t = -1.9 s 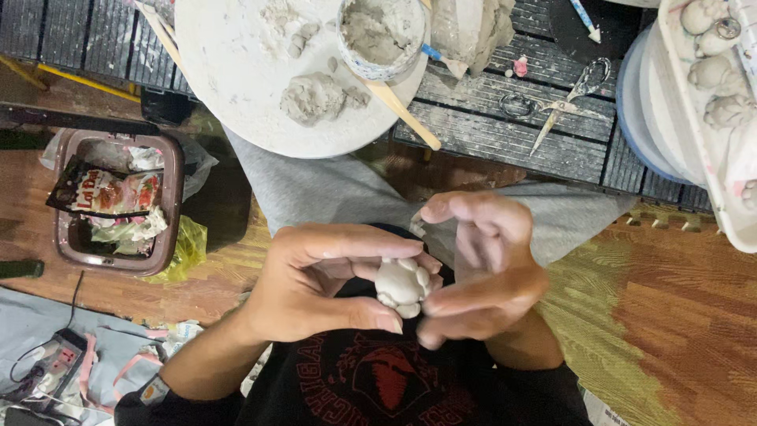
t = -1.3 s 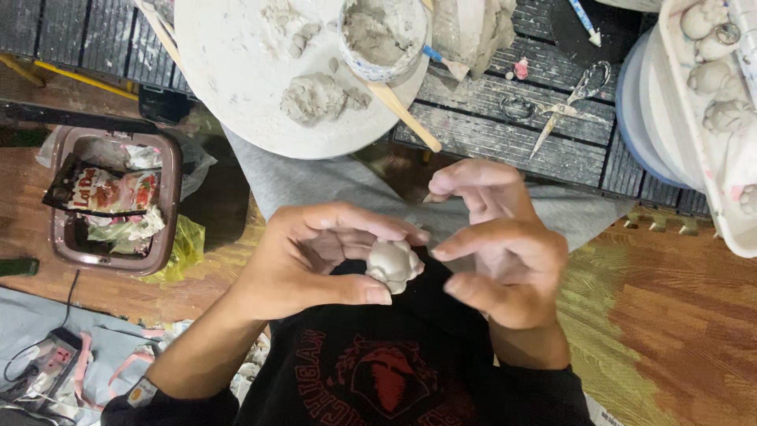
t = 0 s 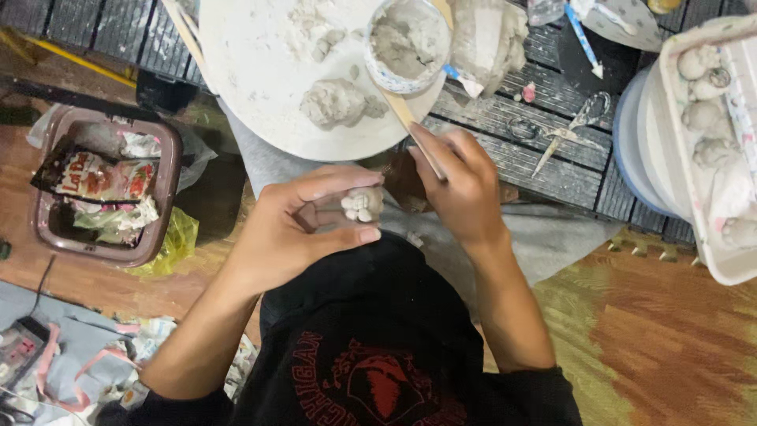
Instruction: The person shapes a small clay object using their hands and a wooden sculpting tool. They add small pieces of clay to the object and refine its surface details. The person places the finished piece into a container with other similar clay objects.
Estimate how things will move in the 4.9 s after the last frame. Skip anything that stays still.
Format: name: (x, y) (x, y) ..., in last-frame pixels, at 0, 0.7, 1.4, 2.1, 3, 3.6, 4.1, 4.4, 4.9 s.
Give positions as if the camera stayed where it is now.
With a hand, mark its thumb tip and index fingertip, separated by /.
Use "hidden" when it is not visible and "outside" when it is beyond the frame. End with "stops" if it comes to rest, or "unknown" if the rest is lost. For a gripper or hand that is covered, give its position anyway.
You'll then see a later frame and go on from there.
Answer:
small grey clay figurine: (363, 204) (354, 169) (399, 202) (411, 223) (410, 249) (406, 246) (409, 254) (411, 257) (418, 256)
wooden sculpting knife: (410, 124) (547, 176) (533, 250) (545, 298) (562, 325) (542, 354) (545, 355) (547, 364) (556, 350)
left hand: (367, 234)/(377, 178) (369, 202)/(370, 142) (400, 235)/(410, 173) (419, 266)/(426, 205) (432, 271)/(439, 224) (424, 270)/(435, 238) (426, 276)/(439, 243) (434, 287)/(440, 244) (427, 291)/(440, 237)
right hand: (414, 156)/(419, 128) (604, 188)/(577, 185) (545, 265)/(529, 245) (544, 314)/(536, 291) (564, 343)/(557, 310) (499, 334)/(501, 315) (519, 356)/(536, 341) (499, 356)/(512, 349) (543, 359)/(536, 331)

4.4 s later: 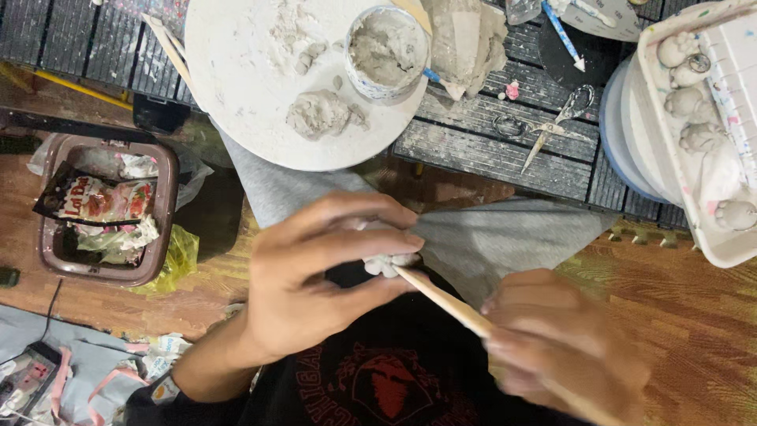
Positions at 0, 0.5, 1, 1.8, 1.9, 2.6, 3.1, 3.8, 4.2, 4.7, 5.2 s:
small grey clay figurine: (389, 253) (396, 252) (395, 260) (391, 254) (390, 252) (395, 259) (398, 249) (401, 238) (377, 181) (370, 209) (384, 254)
wooden sculpting knife: (509, 346) (531, 334) (577, 321) (506, 355) (508, 352) (560, 297) (578, 257) (575, 248) (514, 198) (504, 255) (545, 245)
left hand: (414, 282)/(414, 239) (408, 286)/(415, 232) (401, 298)/(411, 241) (408, 280)/(410, 248) (407, 284)/(409, 248) (401, 295)/(408, 247) (379, 228)/(399, 231) (397, 247)/(414, 217) (366, 189)/(384, 144) (368, 254)/(358, 188) (399, 295)/(402, 247)
right hand: (479, 345)/(489, 337) (529, 347)/(521, 320) (586, 334)/(562, 306) (488, 372)/(500, 344) (490, 368)/(495, 340) (569, 305)/(549, 287) (602, 258)/(567, 258) (598, 249)/(567, 247) (525, 199)/(509, 190) (526, 267)/(508, 242) (554, 233)/(529, 239)

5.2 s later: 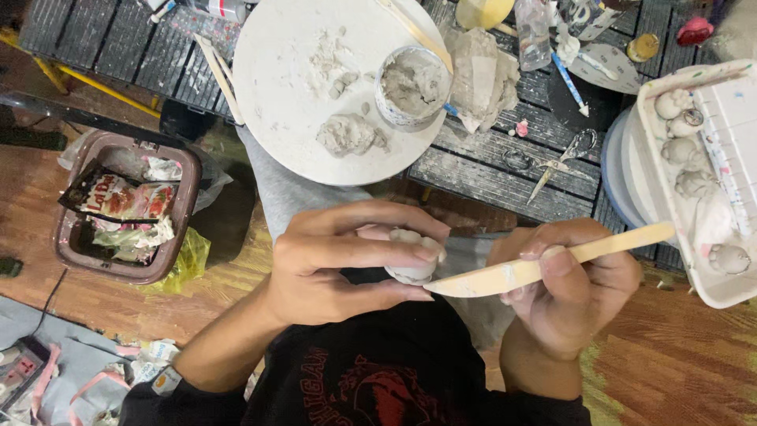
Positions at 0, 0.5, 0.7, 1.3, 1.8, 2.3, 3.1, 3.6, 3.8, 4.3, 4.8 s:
small grey clay figurine: (412, 257) (409, 250) (408, 249) (409, 254) (412, 259) (419, 275) (420, 272) (419, 271) (423, 277) (422, 287) (423, 292)
wooden sculpting knife: (550, 263) (567, 282) (563, 277) (548, 252) (551, 270) (561, 291) (589, 311) (590, 303) (570, 302) (585, 327) (564, 330)
left hand: (421, 296)/(430, 251) (417, 288)/(427, 238) (415, 288)/(429, 231) (415, 293)/(431, 242) (419, 297)/(427, 250) (427, 312)/(435, 264) (428, 310)/(433, 260) (426, 320)/(429, 258) (430, 322)/(433, 270) (415, 334)/(428, 278) (407, 338)/(430, 276)
right hand: (558, 252)/(536, 258) (561, 269)/(547, 264) (550, 263)/(540, 262) (541, 237)/(527, 237) (546, 259)/(525, 264) (562, 284)/(550, 278) (577, 297)/(564, 284) (590, 289)/(573, 277) (574, 291)/(548, 282) (589, 329)/(568, 314) (564, 336)/(541, 312)

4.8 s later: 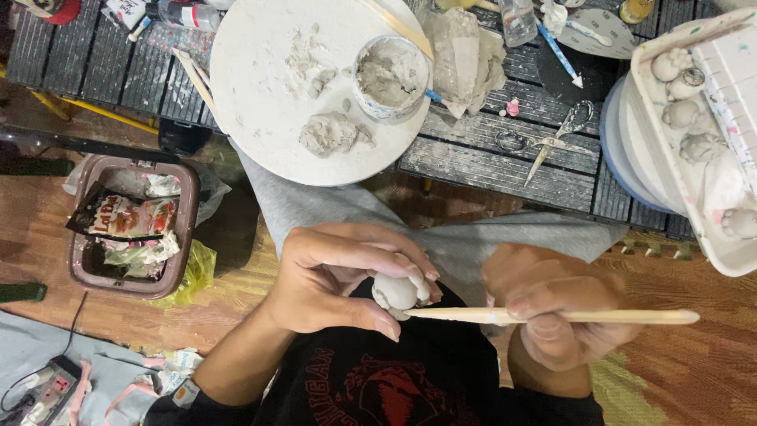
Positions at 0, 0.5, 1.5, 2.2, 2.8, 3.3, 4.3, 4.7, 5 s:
small grey clay figurine: (400, 288) (400, 288) (380, 268) (380, 281) (385, 281) (393, 274) (395, 228) (406, 215) (408, 263)
wooden sculpting knife: (550, 316) (553, 341) (482, 351) (493, 351) (495, 354) (498, 352) (515, 324) (515, 292) (572, 249)
left hand: (386, 336)/(404, 271) (385, 337)/(406, 268) (373, 301)/(375, 240) (375, 317)/(377, 257) (376, 319)/(391, 252) (380, 307)/(395, 232) (375, 230)/(394, 197) (392, 217)/(411, 173) (398, 245)/(432, 229)
right hand: (549, 323)/(527, 298) (543, 362)/(516, 332) (488, 371)/(483, 340) (497, 360)/(491, 340) (496, 388)/(486, 349) (494, 380)/(489, 343) (506, 324)/(505, 291) (511, 298)/(513, 272) (573, 245)/(546, 242)

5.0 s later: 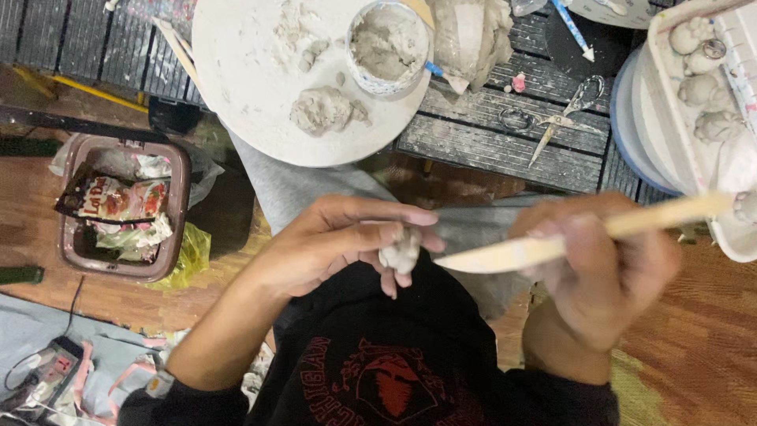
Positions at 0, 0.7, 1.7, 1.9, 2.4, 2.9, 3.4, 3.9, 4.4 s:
small grey clay figurine: (401, 250) (406, 265) (409, 263) (410, 272) (411, 298) (408, 301) (413, 311) (411, 318) (411, 320)
wooden sculpting knife: (580, 237) (532, 205) (541, 222) (552, 213) (485, 210) (467, 213) (433, 231) (427, 240) (424, 239)
left hand: (391, 231)/(427, 214) (394, 258)/(433, 240) (401, 279)/(427, 243) (401, 284)/(431, 248) (399, 306)/(435, 277) (393, 314)/(430, 281) (395, 334)/(432, 308) (393, 345)/(421, 320) (393, 346)/(428, 320)
right hand: (581, 232)/(551, 229) (526, 200)/(497, 222) (512, 210)/(496, 222) (532, 201)/(512, 219) (472, 208)/(457, 227) (450, 205)/(442, 231) (417, 236)/(409, 252) (410, 254)/(406, 266) (415, 251)/(404, 272)

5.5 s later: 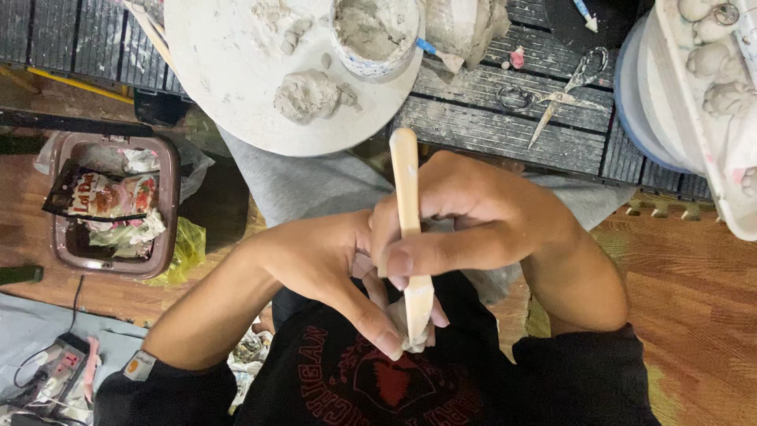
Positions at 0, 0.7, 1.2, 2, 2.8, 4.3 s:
small grey clay figurine: (409, 323) (403, 247) (409, 268) (411, 278) (406, 292) (396, 303)
wooden sculpting knife: (412, 237) (612, 244) (535, 252) (550, 260) (562, 271) (592, 332)
left hand: (386, 346)/(428, 318) (405, 279)/(412, 240) (421, 297)/(422, 257) (418, 312)/(423, 271) (425, 321)/(423, 297) (413, 343)/(419, 309)
right hand: (408, 266)/(401, 278) (623, 253)/(586, 244) (551, 251)/(527, 243) (565, 261)/(539, 256) (577, 266)/(547, 264) (586, 356)/(550, 321)

